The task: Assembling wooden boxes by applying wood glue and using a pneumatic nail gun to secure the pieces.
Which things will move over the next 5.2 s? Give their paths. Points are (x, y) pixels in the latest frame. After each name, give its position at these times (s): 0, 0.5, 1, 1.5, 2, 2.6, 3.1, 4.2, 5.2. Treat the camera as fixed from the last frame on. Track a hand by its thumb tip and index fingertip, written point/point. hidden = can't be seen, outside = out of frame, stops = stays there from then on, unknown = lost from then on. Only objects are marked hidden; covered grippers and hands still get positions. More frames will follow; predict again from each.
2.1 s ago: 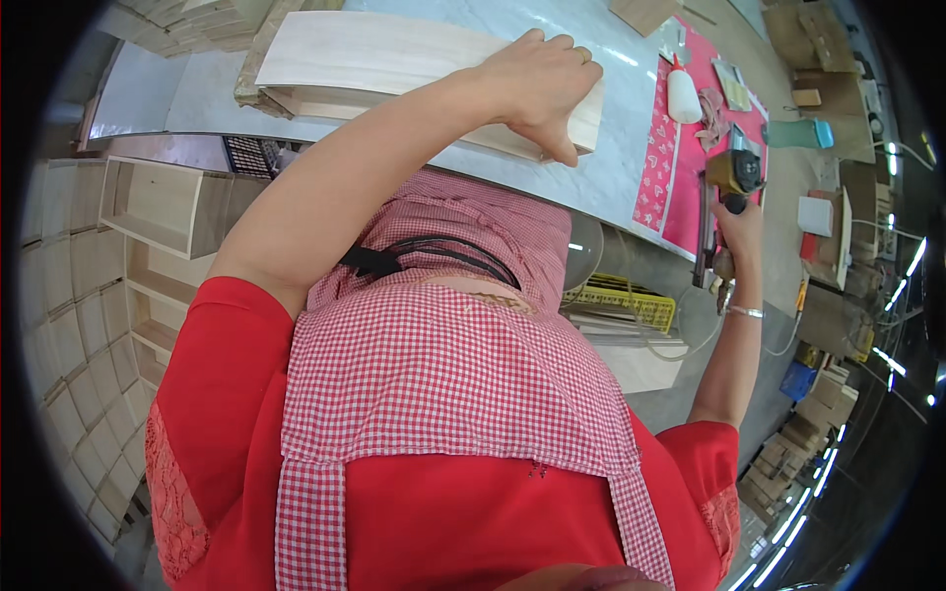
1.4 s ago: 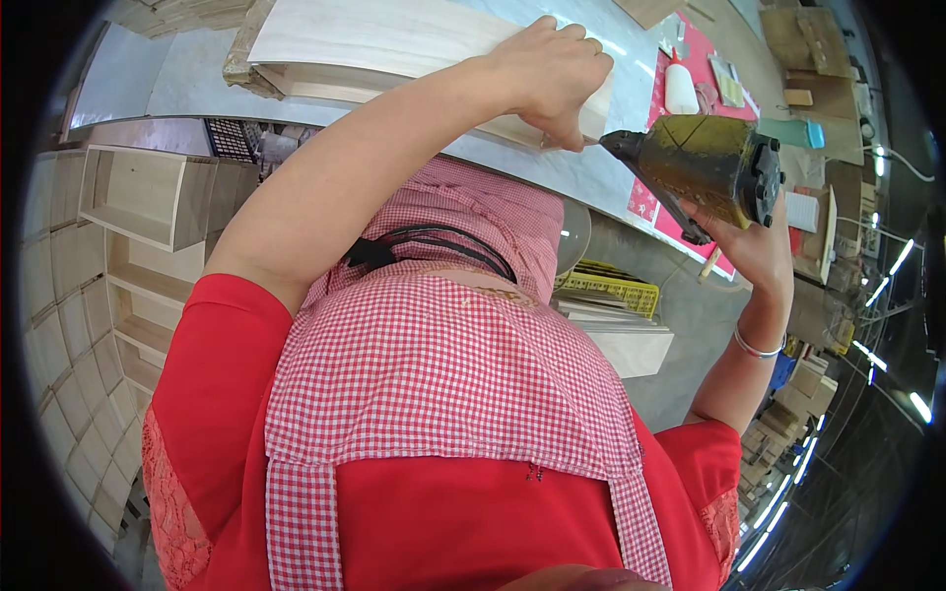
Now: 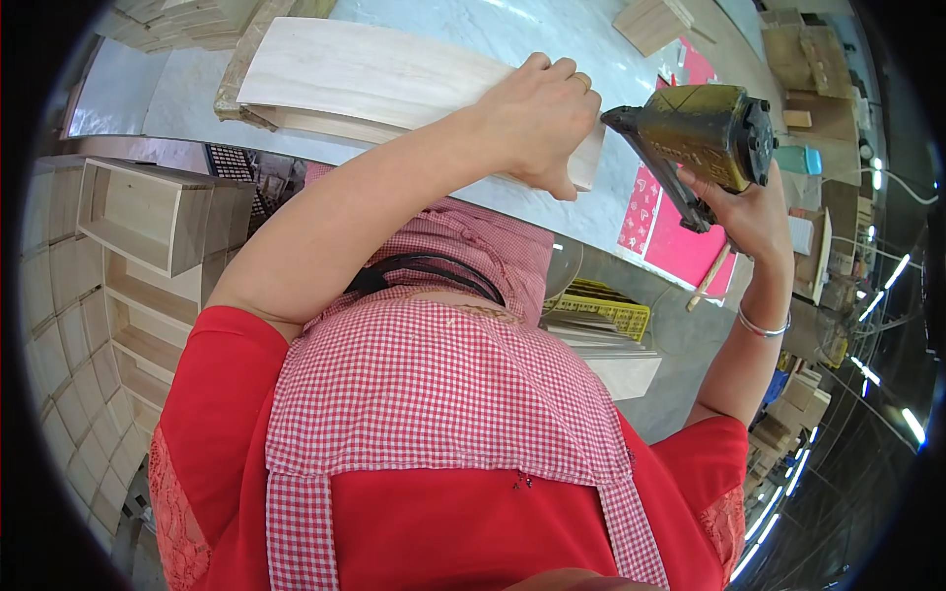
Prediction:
rectangular wooden box frame: (414, 89) (412, 85) (416, 92) (432, 94) (554, 137) (552, 139) (554, 138) (534, 140) (540, 142)
pneumatic nail gun: (698, 145) (700, 142) (699, 139) (733, 255) (757, 244) (732, 150) (674, 74) (621, 28) (611, 24)
left hand: (567, 179)/(568, 112) (563, 179)/(570, 113) (571, 178)/(583, 117) (433, 155)/(428, 103) (510, 252)/(513, 225) (466, 162)/(477, 54) (463, 155)/(476, 52) (434, 101)/(461, 54) (453, 56)/(464, 62)
right hand: (688, 175)/(698, 146) (690, 177)/(700, 144) (690, 173)/(700, 140) (715, 273)/(736, 249) (737, 274)/(757, 251) (715, 182)/(733, 151) (664, 140)/(676, 86) (610, 99)/(623, 50) (600, 91)/(608, 42)

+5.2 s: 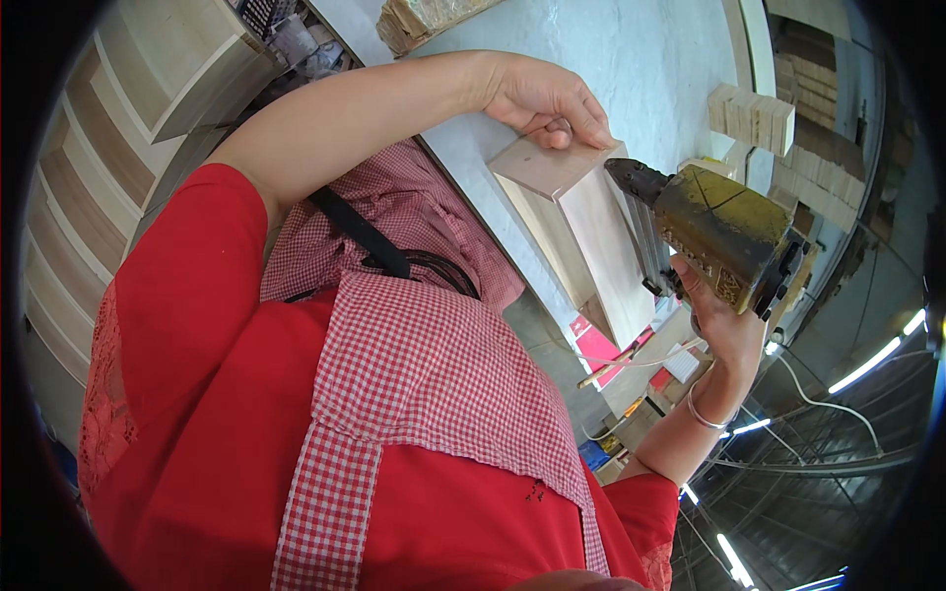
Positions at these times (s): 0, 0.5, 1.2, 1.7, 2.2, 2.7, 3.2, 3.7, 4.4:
rectangular wooden box frame: (585, 236) (588, 234) (588, 236) (590, 236) (596, 241) (595, 245) (594, 245) (584, 208) (592, 211)
pneumatic nail gun: (715, 236) (716, 238) (727, 224) (729, 218) (708, 269) (685, 277) (685, 275) (685, 350) (634, 333)
left hand: (602, 147)/(598, 150) (544, 212)/(620, 139) (538, 208)/(613, 141) (539, 210)/(612, 141) (548, 197)/(591, 123) (549, 170)/(585, 119) (545, 158)/(582, 120) (536, 100)/(511, 82) (546, 63)/(484, 55)
right hand: (674, 268)/(701, 239) (673, 268)/(704, 239) (693, 245)/(714, 231) (690, 249)/(714, 222) (675, 289)/(699, 258) (648, 302)/(676, 261) (657, 297)/(690, 262) (661, 348)/(678, 343) (608, 319)/(626, 319)

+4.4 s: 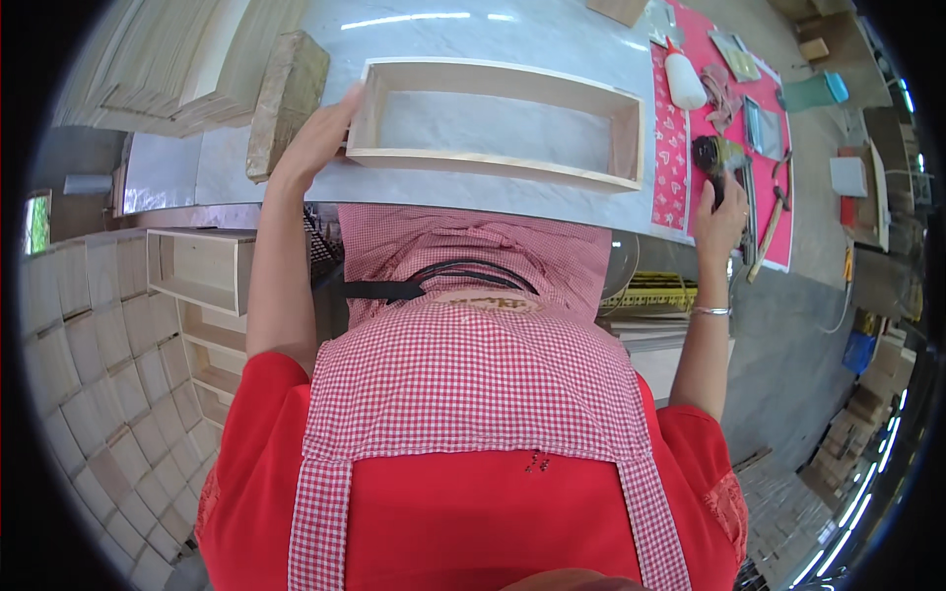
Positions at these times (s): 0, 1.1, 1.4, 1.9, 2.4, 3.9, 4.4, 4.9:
white glue bottle with red nozzle: (683, 78) (756, 71) (592, 103) (454, 130) (444, 118) (615, 92) (693, 132) (710, 159)
left hand: (366, 97)/(365, 126) (361, 203)/(363, 209) (397, 209)/(397, 205) (374, 212)/(374, 204) (366, 210)/(366, 203) (359, 203)/(360, 200) (354, 200)/(356, 200) (352, 199)/(355, 199)
right hand: (712, 189)/(728, 173) (745, 73)/(751, 80) (606, 106)/(630, 78) (450, 145)/(478, 87) (440, 136)/(461, 73) (613, 98)/(649, 66) (691, 136)/(723, 117) (708, 160)/(740, 143)

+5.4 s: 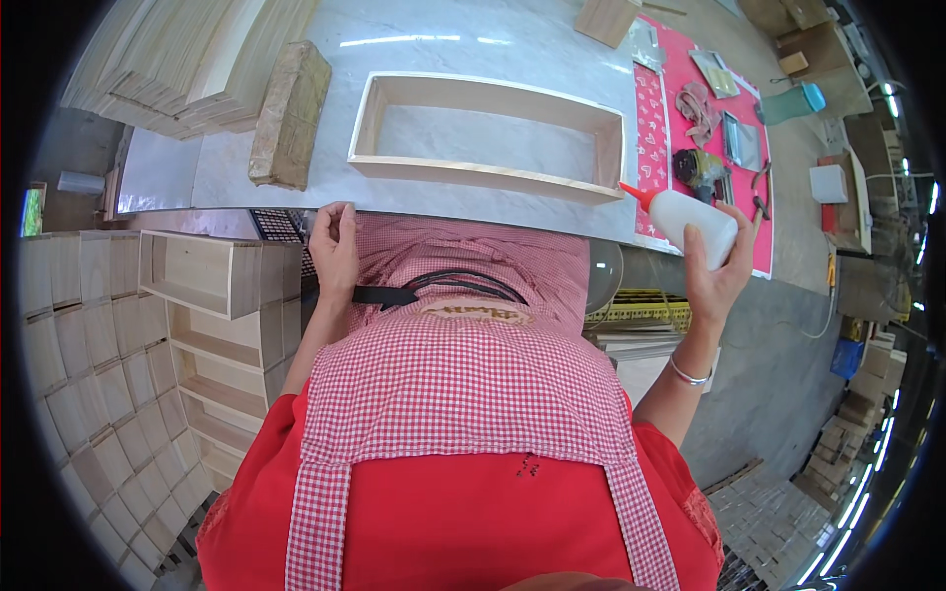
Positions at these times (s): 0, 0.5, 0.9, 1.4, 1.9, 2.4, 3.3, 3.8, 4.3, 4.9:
white glue bottle with red nozzle: (689, 223) (460, 163) (459, 162) (587, 202) (670, 238) (688, 243) (670, 98) (663, 103) stops
thin plywood panel: hidden hidden hidden (664, 367) (664, 367) (664, 367) (664, 367) (683, 366) (663, 377) (684, 155)
left hand: (349, 209)/(351, 208) (340, 234)/(342, 235) (336, 234)/(341, 234) (352, 221)/(355, 223) (360, 215)/(364, 219) (358, 215)/(365, 224) (342, 222)/(349, 236) (294, 224)/(296, 238) (305, 208)/(307, 221) (345, 215)/(340, 207)
right hand: (691, 225)/(724, 205) (467, 174)/(504, 123) (462, 172)/(496, 122) (594, 207)/(628, 171) (672, 241)/(706, 222) (693, 245)/(721, 232) (657, 103)/(680, 112) (725, 330)/(731, 345) (652, 356)/(663, 394) (675, 253)/(739, 204)

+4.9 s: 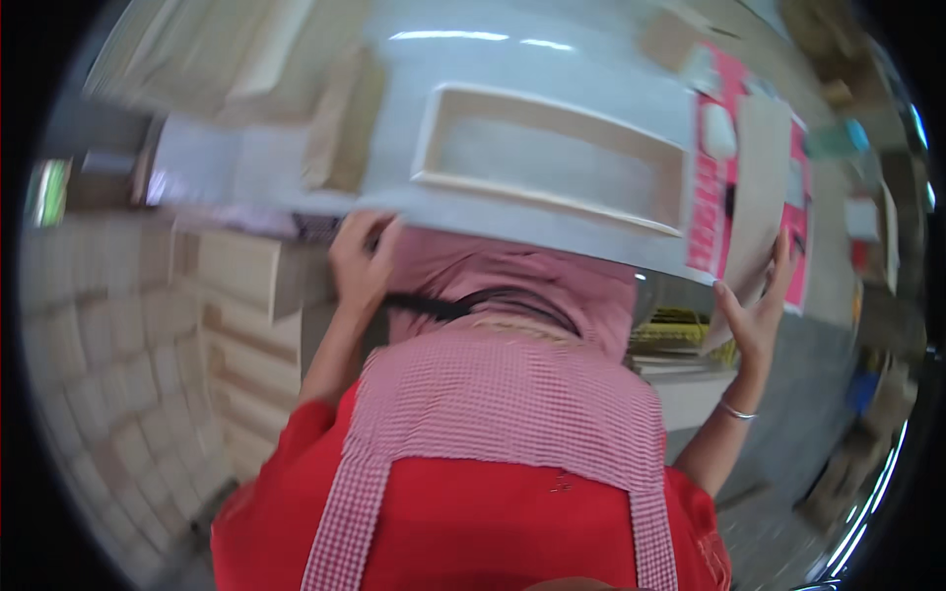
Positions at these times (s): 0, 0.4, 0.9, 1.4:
thin plywood panel: (757, 207) (491, 150) (530, 149) (535, 157)
left hand: (392, 224)/(387, 216) (417, 194)/(401, 171) (408, 184)/(398, 171) (401, 187)/(393, 177)
right hand: (719, 281)/(781, 236) (619, 208)/(590, 98) (605, 200)/(573, 106) (585, 198)/(562, 116)

